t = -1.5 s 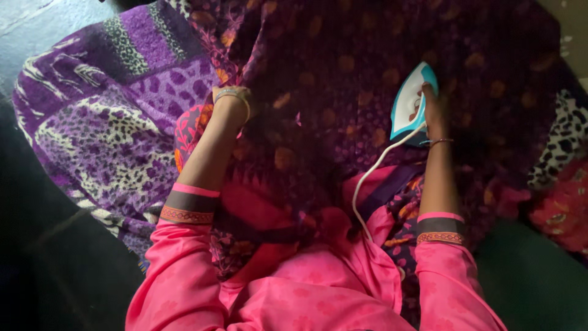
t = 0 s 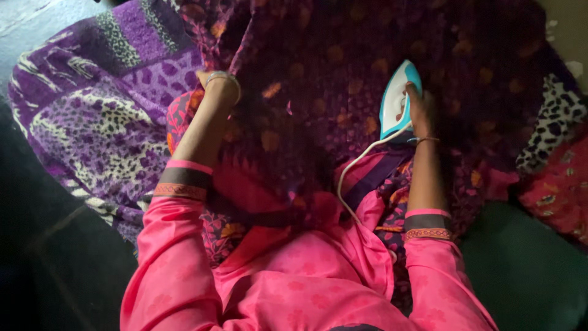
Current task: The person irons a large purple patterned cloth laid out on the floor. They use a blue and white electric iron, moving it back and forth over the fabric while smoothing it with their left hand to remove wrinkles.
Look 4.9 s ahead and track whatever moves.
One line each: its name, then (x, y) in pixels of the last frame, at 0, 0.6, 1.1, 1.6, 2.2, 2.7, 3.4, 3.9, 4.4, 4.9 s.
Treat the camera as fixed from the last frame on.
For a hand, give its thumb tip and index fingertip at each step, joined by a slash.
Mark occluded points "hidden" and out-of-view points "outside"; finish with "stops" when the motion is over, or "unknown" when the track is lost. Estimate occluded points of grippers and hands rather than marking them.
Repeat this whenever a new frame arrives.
blue and white electric iron: (400, 103) (350, 96) (352, 87) (363, 49) (349, 83) (333, 110) (337, 42) (337, 38) (326, 75) (327, 103)
left hand: (239, 94)/(227, 86) (358, 107)/(341, 104) (373, 76)/(357, 51) (380, 33)/(372, 8) (368, 66)/(360, 44) (347, 97)/(342, 73) (349, 21)/(339, 23) (351, 23)/(343, 8) (340, 76)/(346, 58) (341, 95)/(338, 69)
right hand: (409, 85)/(405, 95) (368, 106)/(363, 98) (410, 86)/(402, 82) (409, 89)/(398, 88) (406, 93)/(399, 90) (412, 92)/(403, 90) (403, 94)/(395, 92) (393, 97)/(388, 93) (393, 96)/(389, 93) (395, 91)/(388, 89)

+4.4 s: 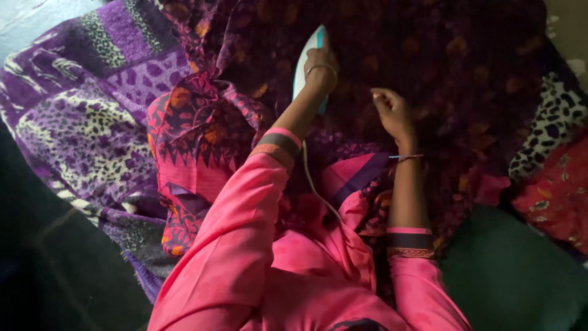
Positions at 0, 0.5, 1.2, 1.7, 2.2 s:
blue and white electric iron: (311, 71) (309, 102) (323, 61) (331, 33) (328, 40)
left hand: (326, 73)/(332, 54) (324, 94)/(320, 66) (340, 47)/(333, 22) (350, 17)/outside (345, 15)/(332, 7)

